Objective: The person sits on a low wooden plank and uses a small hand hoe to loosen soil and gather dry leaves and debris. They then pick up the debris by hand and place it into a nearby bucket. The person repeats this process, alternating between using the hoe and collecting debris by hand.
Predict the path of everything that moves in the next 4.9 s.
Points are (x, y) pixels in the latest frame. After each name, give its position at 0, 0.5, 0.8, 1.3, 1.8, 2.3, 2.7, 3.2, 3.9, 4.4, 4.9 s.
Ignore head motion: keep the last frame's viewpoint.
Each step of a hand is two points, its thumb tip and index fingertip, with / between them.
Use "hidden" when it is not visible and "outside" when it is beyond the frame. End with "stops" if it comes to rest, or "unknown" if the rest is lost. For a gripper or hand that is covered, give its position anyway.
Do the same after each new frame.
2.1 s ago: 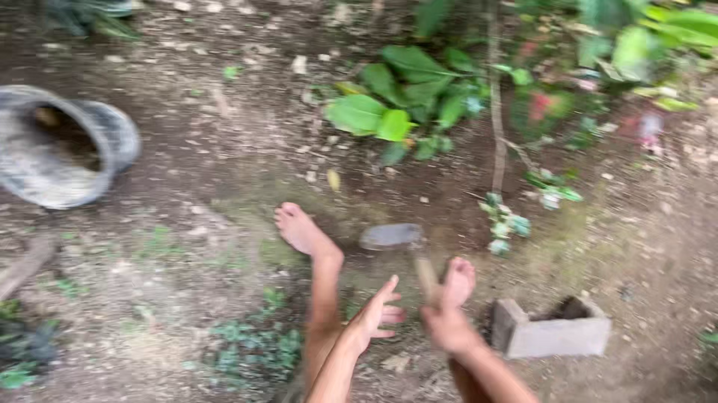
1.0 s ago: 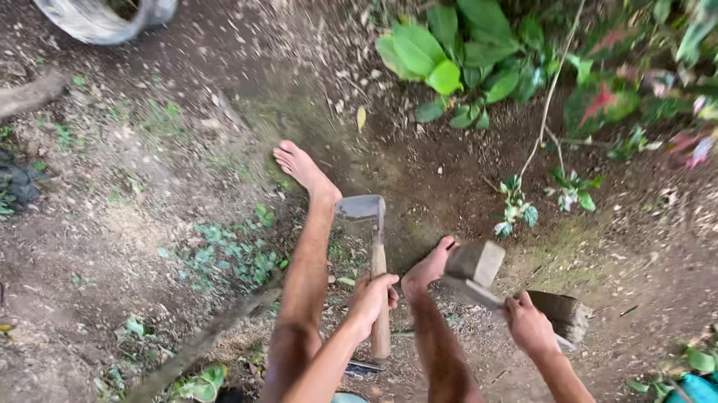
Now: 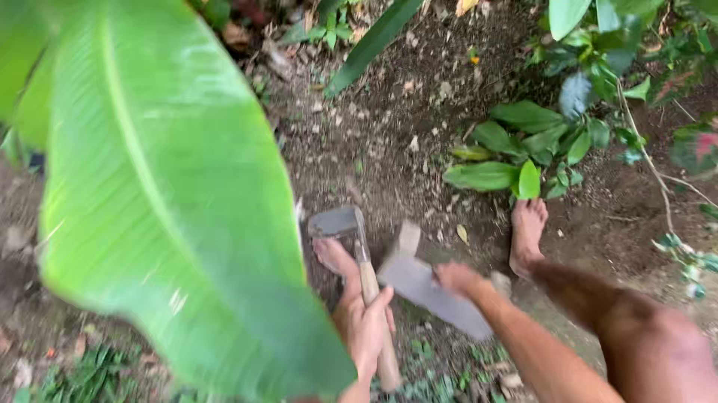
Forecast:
small hand hoe with wooden handle: (366, 272) (397, 206) (425, 201) (402, 188) (438, 193) (409, 206) (353, 199) (400, 207) (368, 190) (474, 217) (529, 226)
low wooden plank stool: (440, 289) (459, 301) (461, 304) (463, 309) stops
small green weed sprig: (565, 181) (565, 181) (565, 181) (565, 181) (565, 181) (565, 181) (578, 159) (576, 170) (268, 246) (243, 234) (243, 234)
left hand: (389, 281)/(383, 289) (423, 236)/(418, 248) (446, 230)/(441, 247) (422, 196)/(421, 199) (457, 200)/(455, 207) (421, 227)/(404, 228) (365, 221)/(355, 235) (401, 239)/(382, 235) (392, 246)/(380, 237) (482, 264)/(469, 238) (352, 244)/(354, 239)
right hand: (423, 278)/(432, 278) (441, 296)/(448, 298) (397, 246)/(399, 247) (482, 203)/(480, 182) (708, 230)/outside (528, 187)/(541, 156) (517, 157)/(522, 148) (556, 173)/(554, 172) (352, 250)/(329, 234) (460, 230)/(457, 226) (523, 233)/(519, 232)

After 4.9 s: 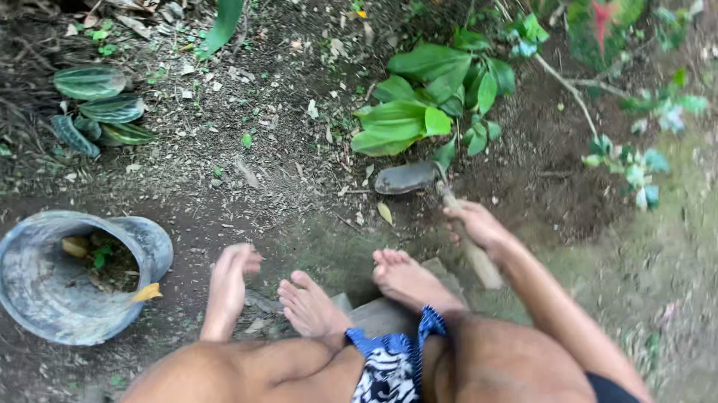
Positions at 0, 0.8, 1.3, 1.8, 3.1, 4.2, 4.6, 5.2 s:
small hand hoe with wooden handle: (449, 201) (422, 100) (417, 122) (409, 132) (385, 118) (438, 142) (415, 98) (414, 175)
left hand: (246, 248)/(254, 246) (241, 316)/(246, 308) (291, 280)/(283, 272) (334, 293)/(324, 283) (334, 287)/(326, 277) (320, 235)/(324, 232) (322, 237)/(326, 234) (355, 236)/(352, 234)
right hand: (444, 210)/(441, 211) (414, 120)/(410, 114) (416, 112)/(405, 113) (395, 137)/(399, 142) (386, 156)/(398, 141) (445, 184)/(440, 186) (404, 109)/(411, 103) (402, 187)/(407, 187)

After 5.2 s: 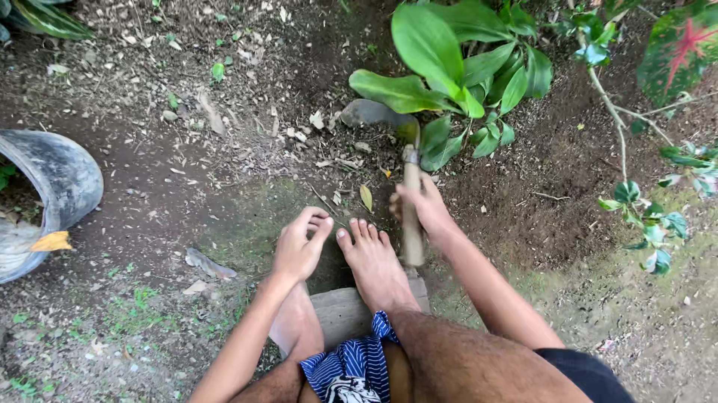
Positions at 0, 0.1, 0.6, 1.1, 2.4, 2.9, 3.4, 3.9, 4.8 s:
small hand hoe with wooden handle: (411, 168) (405, 151) (386, 155) (375, 157) (444, 132) (451, 142) (459, 133) (448, 136) (443, 126)
left hand: (330, 221)/(327, 216) (336, 222)/(332, 216) (334, 211)/(323, 191) (331, 253)/(309, 221) (295, 244)/(286, 233) (295, 244)/(287, 236) (294, 244)/(288, 236) (294, 243)/(288, 235) (299, 240)/(292, 234)
right hand: (395, 178)/(399, 178) (397, 141)/(397, 146) (377, 130)/(377, 138) (366, 144)/(364, 147) (433, 117)/(434, 124) (448, 128)/(445, 137) (450, 124)/(447, 132) (438, 124)/(434, 134) (436, 117)/(431, 129)

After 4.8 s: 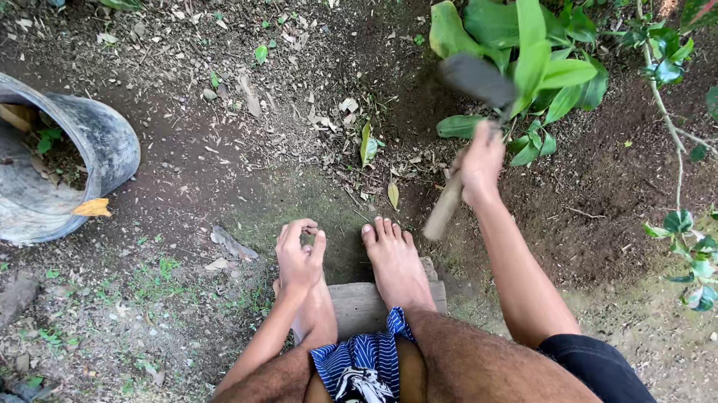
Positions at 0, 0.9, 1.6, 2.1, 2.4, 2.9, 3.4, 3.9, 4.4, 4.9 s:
small hand hoe with wooden handle: (482, 132) (447, 97) (413, 91) (440, 50) (425, 117) (427, 26) (368, 103) (366, 91) (365, 79) outside
left hand: (321, 233)/(314, 226) (319, 230)/(314, 225) (318, 227)/(316, 223) (317, 224)/(315, 222) (320, 222)/(319, 219) (320, 216)/(319, 215) (323, 216)/(320, 213) (321, 220)/(317, 218) (322, 216)/(319, 214) (316, 213)/(313, 211)
right hand: (476, 122)/(469, 133) (460, 51)/(456, 65) (401, 93)/(422, 58) (430, 27)/(460, 3) (413, 115)/(442, 78) (416, 15)/(415, 3) (369, 150)/(379, 106) outside (364, 123)/(378, 81) (258, 14)/(272, 7)

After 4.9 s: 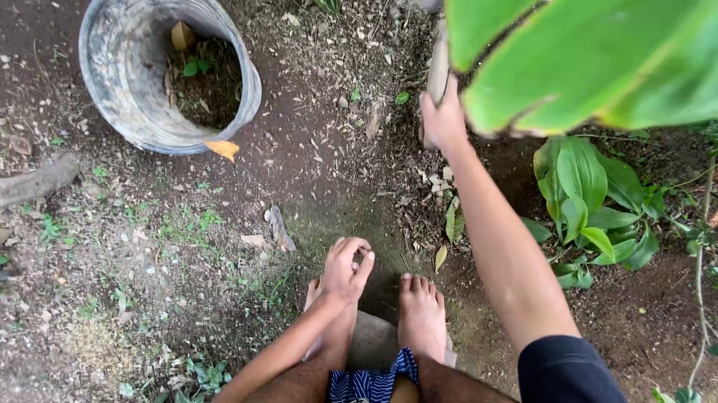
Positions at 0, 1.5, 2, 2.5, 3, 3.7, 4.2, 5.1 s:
small hand hoe with wooden handle: (439, 62) (505, 101) (469, 178) (491, 99) (516, 165) (497, 225) (544, 185) (544, 185)
left hand: (371, 255)/(367, 251) (377, 253)/(372, 251) (367, 253)/(365, 249) (365, 250)/(364, 248) (363, 257)/(362, 252) (373, 207)/(366, 204) (426, 191)/(404, 131) (421, 181)/(430, 187)
right hand: (418, 83)/(428, 82) (493, 155)/(515, 124) (464, 225)/(486, 198) (464, 130)/(486, 112) (490, 207)/(518, 182) (473, 251)/(509, 230) (459, 178)/(499, 141) (492, 204)/(477, 183)

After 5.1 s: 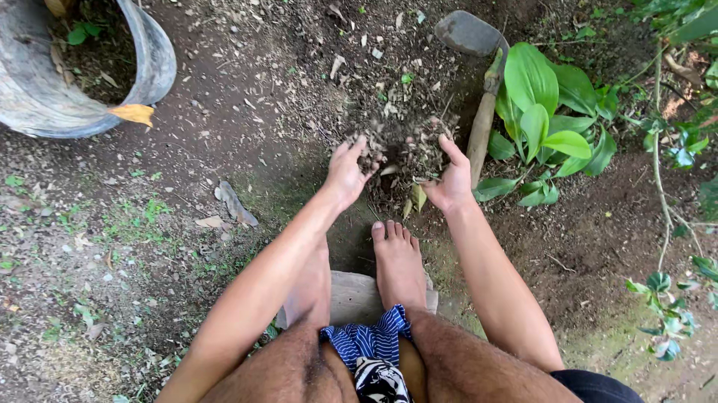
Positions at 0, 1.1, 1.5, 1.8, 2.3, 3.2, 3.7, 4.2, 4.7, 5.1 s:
small hand hoe with wooden handle: (489, 92) (469, 113) (462, 123) stops
bunch of dry leaves: (417, 195) (417, 195) (413, 194) (421, 178) (424, 154) (404, 127) (406, 173) (387, 166) (391, 160) (421, 139)
small bunch of dry twigs: hidden (368, 162) (354, 157) (346, 157) (334, 156) (310, 147) (344, 157) (363, 174) (366, 171) hidden
left hand: (367, 117)/(378, 122) (384, 169)/(378, 172) (367, 153)/(375, 150) (356, 148)/(367, 148) (354, 144)/(363, 149) (312, 137)/(317, 154) (353, 165)/(346, 169) (367, 169)/(368, 154) (374, 185)/(368, 177) (281, 150)/(251, 114)
right hand: (440, 124)/(424, 107) (456, 193)/(477, 163) (404, 207)/(418, 174) (417, 167)/(415, 155) (419, 144)/(413, 136) (387, 112)/(396, 105) (385, 163)/(382, 174) (379, 162)/(364, 164) (382, 159)/(370, 160) (413, 140)/(408, 156)

